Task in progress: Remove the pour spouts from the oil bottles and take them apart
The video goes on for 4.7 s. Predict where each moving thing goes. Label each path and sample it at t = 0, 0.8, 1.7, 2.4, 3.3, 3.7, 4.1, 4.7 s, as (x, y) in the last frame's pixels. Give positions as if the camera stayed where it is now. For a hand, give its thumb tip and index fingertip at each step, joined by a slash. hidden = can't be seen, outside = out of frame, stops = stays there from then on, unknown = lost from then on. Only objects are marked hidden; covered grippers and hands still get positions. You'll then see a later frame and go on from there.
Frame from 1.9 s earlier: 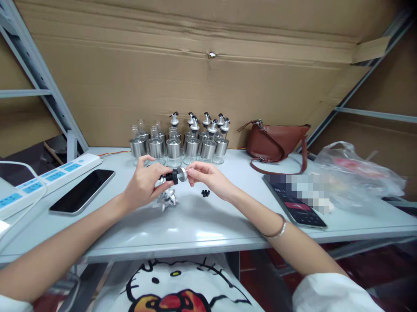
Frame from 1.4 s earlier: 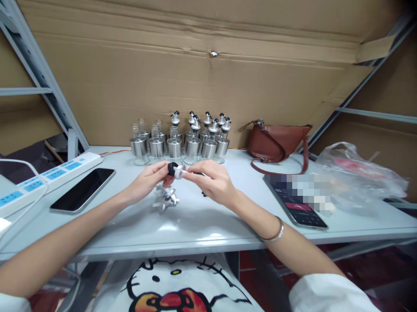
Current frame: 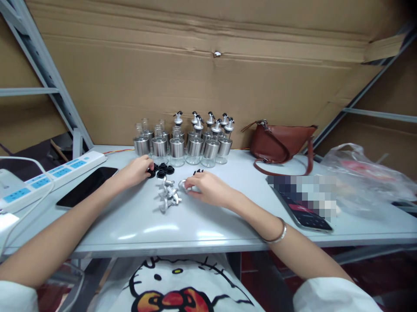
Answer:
glass oil bottle with steel sleeve: (195, 149) (195, 149) (195, 149) (193, 148) (182, 165) (189, 206) (188, 211) (188, 218)
silver pour spout: (199, 126) (199, 126) (199, 126) (196, 125) (182, 117) (190, 163) (187, 171) (187, 168)
black spout lever: hidden hidden hidden (197, 119) (188, 105) (194, 146) (189, 158) (192, 152)
small black spout cap: (198, 117) (198, 117) (198, 117) hidden (180, 100) (186, 146) (181, 157) (183, 152)
left hand: (149, 173)/(151, 172) (150, 171)/(154, 173) (150, 170)/(152, 173) (179, 161)/(180, 147) (192, 181)/(184, 152) (201, 226)/(200, 192) (199, 230)/(198, 202) (204, 237)/(199, 207)
right hand: (191, 192)/(187, 190) (188, 196)/(184, 194) (193, 157)/(192, 142) (194, 134)/(189, 126) (182, 127)/(195, 118) (196, 170)/(194, 146) (192, 179)/(189, 159) (196, 169)/(192, 157)

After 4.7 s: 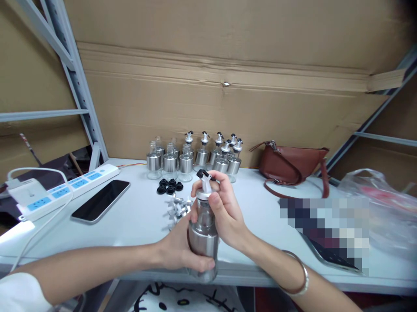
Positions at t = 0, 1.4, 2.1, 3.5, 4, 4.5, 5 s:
glass oil bottle with steel sleeve: (203, 242) (205, 236) (204, 163) (204, 166) stops
silver pour spout: (205, 192) (218, 165) (219, 128) (199, 215) (202, 220) (203, 223) (206, 223)
black ribbed stopper: hidden (218, 173) (217, 135) hidden hidden hidden hidden
black spout lever: (207, 174) hidden (227, 121) (199, 203) (202, 207) (203, 210) (209, 213)
small black spout cap: (200, 174) hidden (223, 117) (199, 195) (199, 197) (203, 203) (208, 208)
left hand: (217, 264)/(211, 229) (218, 266)/(214, 227) (220, 236)/(215, 222) (198, 208)/(202, 228) (202, 213)/(210, 238) (204, 214)/(208, 237) (214, 226)/(208, 248)
right hand: (212, 192)/(206, 179) (206, 210)/(210, 166) (210, 142)/(211, 125) (203, 217)/(198, 201) (205, 221)/(193, 199) (205, 218)/(192, 199) (212, 219)/(202, 213)

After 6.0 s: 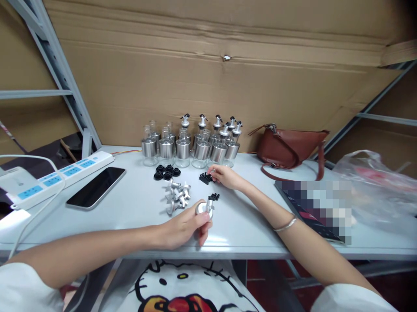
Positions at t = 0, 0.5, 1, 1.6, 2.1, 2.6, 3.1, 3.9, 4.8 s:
silver pour spout: (205, 208) (205, 209) (205, 209) (205, 209) (203, 206) (206, 209) (205, 208) (202, 192) (204, 188)
black ribbed stopper: hidden hidden hidden (202, 217) (201, 213) hidden hidden hidden (198, 188)
small black spout cap: (210, 198) (211, 197) (211, 197) (211, 194) (207, 189) (208, 179) (217, 192) hidden hidden
left hand: (216, 210)/(204, 222) (216, 209)/(204, 222) (216, 209)/(204, 223) (206, 202)/(203, 229) (203, 196)/(206, 217) (210, 203)/(204, 228) (210, 203)/(205, 228) (203, 184)/(194, 204) (202, 186)/(199, 196)
right hand: (213, 174)/(209, 175) (218, 170)/(213, 173) (218, 177)/(218, 181) (205, 178)/(206, 184) (204, 186)/(214, 197) (210, 181)/(208, 183) (221, 193)/(218, 192) (205, 195)/(208, 193) (210, 192)/(216, 190)

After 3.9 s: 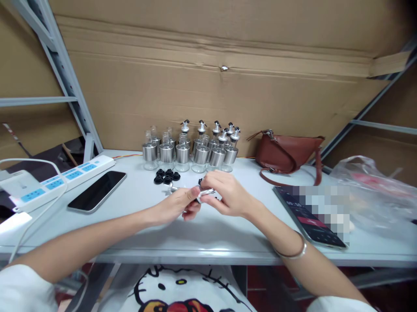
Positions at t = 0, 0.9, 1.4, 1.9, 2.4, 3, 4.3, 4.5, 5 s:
silver pour spout: (201, 195) (202, 192) (200, 189) (198, 187) (196, 190) (193, 186) (195, 184) (196, 182) (200, 182)
black ribbed stopper: hidden (197, 192) (194, 188) (191, 187) (190, 189) (185, 186) (190, 184) stops
left hand: (201, 188)/(193, 208) (200, 190)/(198, 199) (194, 196)/(194, 192) (193, 194)/(191, 188) (189, 197)/(190, 189) (185, 189)/(182, 188) (192, 179)/(185, 189) (192, 182)/(187, 184) (190, 187)/(193, 182)
right hand: (203, 198)/(206, 196) (208, 196)/(214, 193) (205, 188)/(214, 197) (201, 181)/(213, 197) (197, 182)/(213, 199) (195, 191)/(199, 201) (199, 190)/(199, 184) (201, 185)/(199, 180) (208, 175)/(209, 192)

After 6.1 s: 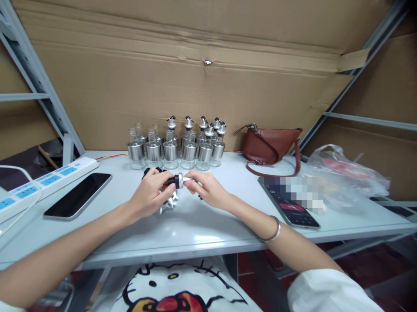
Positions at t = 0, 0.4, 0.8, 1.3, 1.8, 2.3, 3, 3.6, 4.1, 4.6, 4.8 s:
left hand: (175, 183)/(172, 189) (176, 182)/(175, 186) (174, 183)/(180, 180) (175, 181)/(178, 179) (180, 177)/(178, 187) (172, 184)/(182, 181) (175, 177)/(177, 180) (174, 184)/(183, 181) (176, 182)/(179, 179) (178, 177)/(167, 191) (179, 179)/(173, 190)

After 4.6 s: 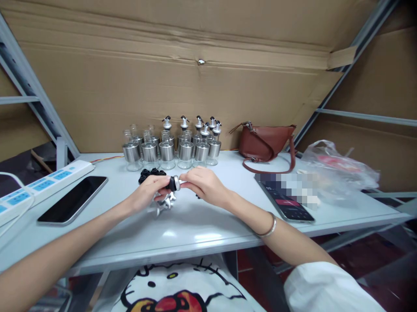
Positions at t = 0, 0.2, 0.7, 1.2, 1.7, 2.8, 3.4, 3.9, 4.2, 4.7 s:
silver pour spout: (178, 183) (179, 181) (186, 188) (181, 180) (178, 180) (177, 184) (178, 180) (180, 178) (182, 176) (182, 175)
black ribbed stopper: (171, 184) (174, 182) (181, 188) (174, 181) (171, 180) (170, 184) (169, 179) (171, 178) (171, 177) (172, 174)
left hand: (174, 178)/(164, 192) (175, 179)/(170, 190) (169, 190)/(180, 187) (173, 184)/(175, 182) (171, 181)/(174, 180) (172, 174)/(160, 194) (171, 172)/(169, 187) (173, 173)/(173, 185) (173, 174)/(173, 183) (172, 174)/(174, 175)
right hand: (181, 185)/(179, 184) (183, 182)/(180, 183) (183, 184)/(191, 195) (182, 179)/(184, 188) (180, 181)/(179, 184) (180, 187)/(178, 186) (184, 185)/(179, 180) (185, 182)/(180, 179) (186, 179)/(183, 178) (185, 178)/(185, 178)

